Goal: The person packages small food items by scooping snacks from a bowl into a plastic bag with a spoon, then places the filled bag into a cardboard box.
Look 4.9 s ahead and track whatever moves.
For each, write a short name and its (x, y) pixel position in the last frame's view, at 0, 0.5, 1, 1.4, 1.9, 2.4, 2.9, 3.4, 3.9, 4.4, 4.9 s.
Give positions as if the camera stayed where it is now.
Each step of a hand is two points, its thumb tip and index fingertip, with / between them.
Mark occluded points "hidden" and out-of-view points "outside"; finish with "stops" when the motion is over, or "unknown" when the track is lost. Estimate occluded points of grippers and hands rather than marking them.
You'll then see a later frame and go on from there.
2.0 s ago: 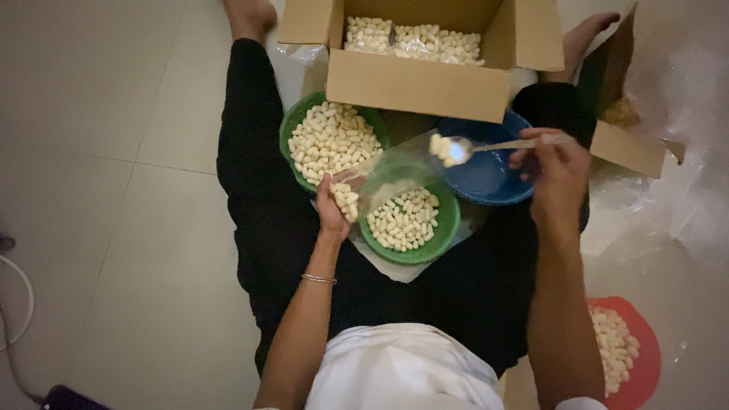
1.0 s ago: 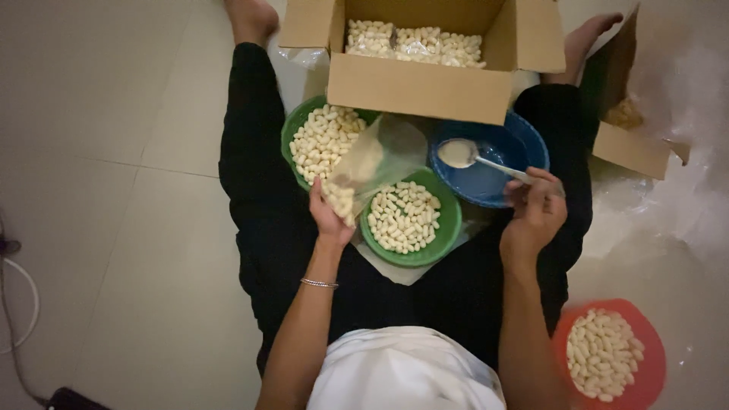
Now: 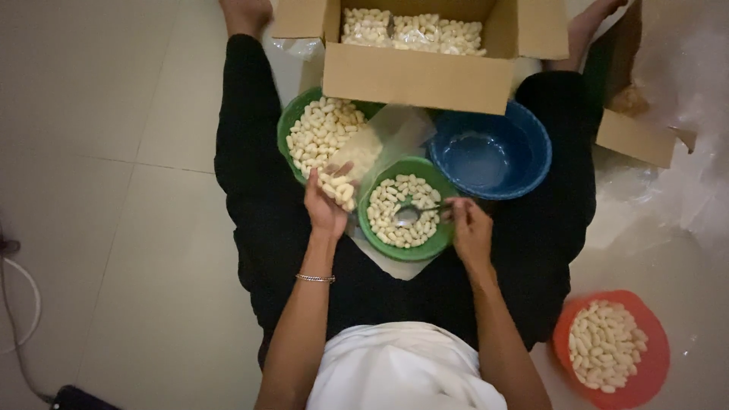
metal spoon: (431, 210) (437, 195) (414, 201) (416, 207) (419, 203) (412, 209) (428, 206) (508, 158) (405, 147) (457, 122) (458, 119)
left hand: (309, 167)/(331, 163) (303, 165)/(324, 178) (305, 162)/(323, 179) (305, 159)/(319, 185) (304, 165)/(330, 169) (303, 166)/(330, 167) (306, 167)/(331, 169) (311, 168)/(337, 170) (317, 158)/(351, 162) (305, 163)/(336, 174) (319, 176)/(347, 179)
right hand: (456, 203)/(443, 202) (458, 201)/(447, 194) (433, 202)/(423, 198) (439, 201)/(426, 201) (443, 199)/(431, 198) (434, 201)/(422, 203) (461, 202)/(447, 196) (565, 149)/(543, 146) (436, 130)/(423, 131) (521, 127)/(498, 118) (533, 130)/(511, 121)

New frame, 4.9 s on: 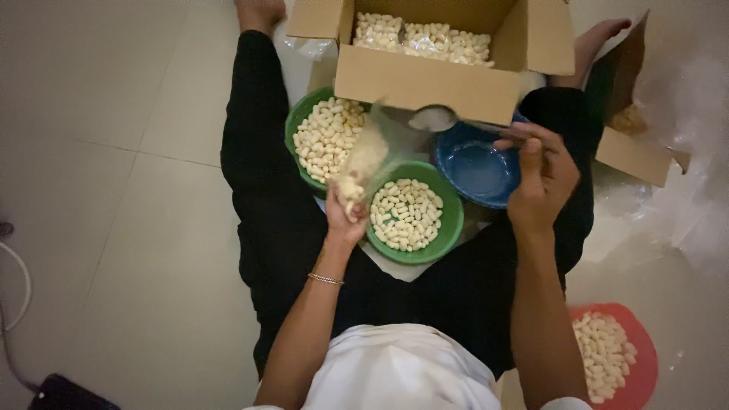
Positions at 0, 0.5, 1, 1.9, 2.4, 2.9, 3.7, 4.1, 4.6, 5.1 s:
metal spoon: (472, 123) (451, 196) (440, 208) (416, 217) (423, 199) (412, 208) (439, 202) (512, 176) (446, 165) (439, 159)
clear plastic snack bag: (371, 157) (367, 159) (370, 170) (365, 173) (365, 176) (366, 175) (370, 173) (377, 178) (389, 183) (387, 172)
left hand: (324, 173)/(352, 178) (320, 179)/(332, 164) (316, 165)/(331, 180) (299, 175)/(318, 160) (301, 169)/(323, 159) (301, 162)/(329, 167) (313, 159)/(333, 175) (319, 158)/(337, 174) (338, 162)/(352, 180) (339, 158)/(353, 179)
right hand: (545, 138)/(523, 128) (477, 196)/(465, 193) (454, 206)/(444, 204) (439, 208)/(429, 209) (445, 203)/(432, 198) (434, 206)/(420, 204) (474, 204)/(461, 197) (562, 181)/(546, 173) (488, 157)/(469, 167) (472, 157)/(455, 152)

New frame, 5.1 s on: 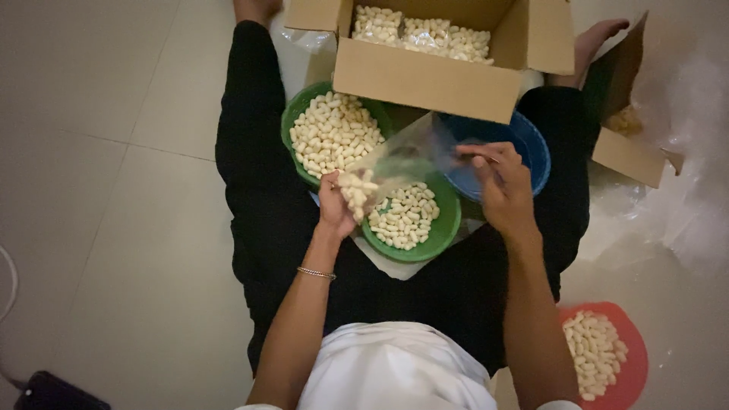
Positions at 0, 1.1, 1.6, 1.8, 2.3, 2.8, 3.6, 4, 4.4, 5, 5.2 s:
metal spoon: (442, 157) (417, 186) (496, 170) (443, 202) (422, 207) (422, 212) (433, 211) (500, 192) (530, 169) (425, 167) (418, 174)
clear plastic snack bag: (388, 170) (394, 192) (367, 159) (370, 161) (378, 166) (379, 166) (376, 167) (379, 170) (381, 172) (387, 179) (387, 182)
left hand: (340, 155)/(354, 177) (355, 165)/(367, 171) (316, 153)/(327, 175) (315, 152)/(326, 178) (322, 151)/(330, 179) (323, 152)/(332, 180) (321, 152)/(330, 180) (321, 152)/(332, 180) (323, 170)/(345, 169) (331, 164)/(351, 163) (333, 165)/(352, 164)
right hand: (475, 156)/(458, 150) (438, 195)/(420, 181) (539, 190)/(525, 175) (475, 206)/(464, 196) (446, 208)/(434, 203) (449, 208)/(434, 206) (465, 207)/(451, 204) (548, 194)/(532, 185) (594, 167)/(571, 161) (458, 170)/(447, 162) (454, 181)/(445, 175)

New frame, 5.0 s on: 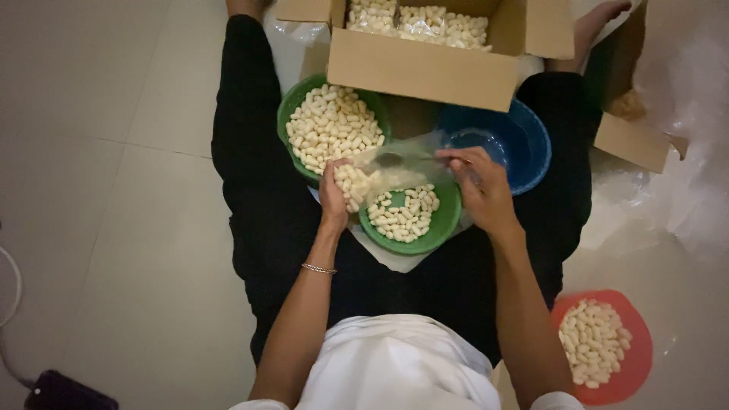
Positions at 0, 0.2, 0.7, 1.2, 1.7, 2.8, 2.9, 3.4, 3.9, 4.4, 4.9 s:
metal spoon: (421, 158) (415, 166) (423, 172) (440, 171) (497, 152) (417, 187) (415, 188) (417, 193) (414, 198) (434, 189) (509, 160)
clear plastic snack bag: (385, 172) (385, 175) (389, 175) (388, 174) (370, 155) (361, 149) (362, 148) (361, 149) (361, 150) (363, 149) (371, 154)
left hand: (327, 158)/(349, 157) (330, 159)/(349, 157) (334, 160)/(352, 159) (332, 158)/(351, 159) (314, 149)/(332, 166) (313, 148)/(323, 177) (313, 148)/(323, 176) (313, 146)/(326, 176) stops
right hand: (454, 161)/(443, 153) (451, 172)/(441, 166) (457, 168)/(446, 169) (481, 156)/(464, 160) (550, 171)/(538, 162) (438, 189)/(428, 182) (435, 189)/(424, 184) (436, 192)/(425, 189) (442, 192)/(429, 190) (467, 191)/(454, 183) (563, 161)/(547, 154)

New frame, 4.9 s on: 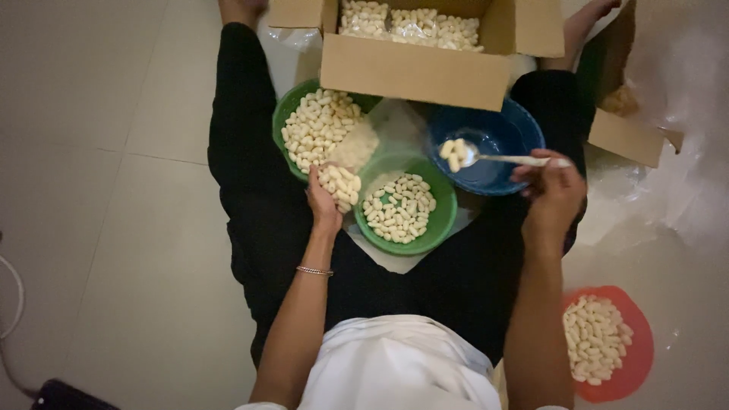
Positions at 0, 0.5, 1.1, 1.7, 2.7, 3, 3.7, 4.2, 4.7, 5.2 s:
metal spoon: (501, 159) (473, 135) (415, 153) (399, 181) (493, 130) (437, 182) (408, 202) (410, 201) (456, 186) (508, 145)
clear plastic snack bag: (364, 157) (376, 165) (382, 171) (387, 189) (350, 154) (367, 159) (370, 161) (371, 159) (375, 165) (379, 169)
left hand: (311, 148)/(320, 178) (322, 158)/(345, 160) (339, 154)/(342, 176) (342, 154)/(360, 173) (312, 163)/(330, 158) (318, 152)/(331, 171) (318, 148)/(328, 175) (317, 148)/(329, 174) (319, 147)/(330, 174) (324, 166)/(342, 159)
right hand: (555, 160)/(539, 152) (524, 127)/(506, 122) (449, 148)/(437, 146) (424, 188)/(405, 182) (557, 163)/(535, 149) (462, 183)/(450, 181) (429, 196)/(417, 195) (440, 192)/(426, 193) (501, 184)/(486, 178) (578, 140)/(550, 137)

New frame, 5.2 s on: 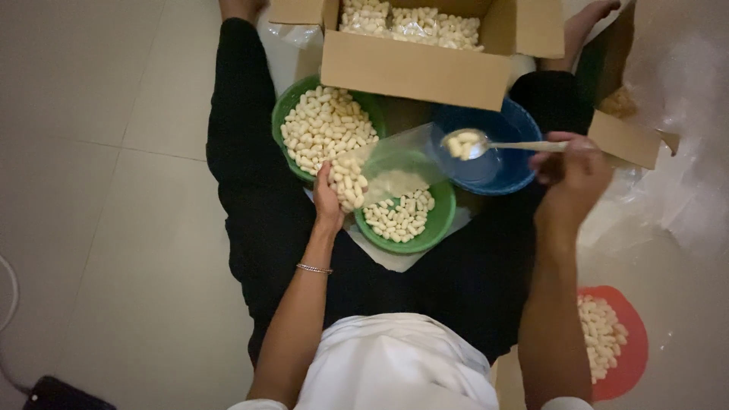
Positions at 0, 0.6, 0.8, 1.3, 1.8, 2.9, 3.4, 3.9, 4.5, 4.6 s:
metal spoon: (510, 146) (427, 162) (463, 142) (427, 187) (422, 186) (406, 200) (417, 199) (502, 158) (402, 152) (394, 143)
clear plastic snack bag: (380, 169) (381, 171) (364, 154) (367, 155) (367, 153) (367, 155) (369, 157) (373, 162) stops
left hand: (325, 165)/(343, 158) (326, 150)/(345, 164) (315, 152)/(329, 171) (316, 150)/(326, 176) (318, 160)/(334, 162) (317, 161)/(334, 164) (317, 166)/(338, 159) (320, 166)/(341, 162) (330, 168)/(350, 162) (331, 169)/(352, 162)
right hand: (579, 142)/(551, 138) (466, 162)/(448, 160) (532, 161)/(509, 154) (458, 188)/(445, 182) (442, 193)/(431, 182) (432, 196)/(419, 193) (450, 197)/(438, 191) (557, 166)/(537, 155) (433, 141)/(420, 143) (419, 145)/(406, 142)

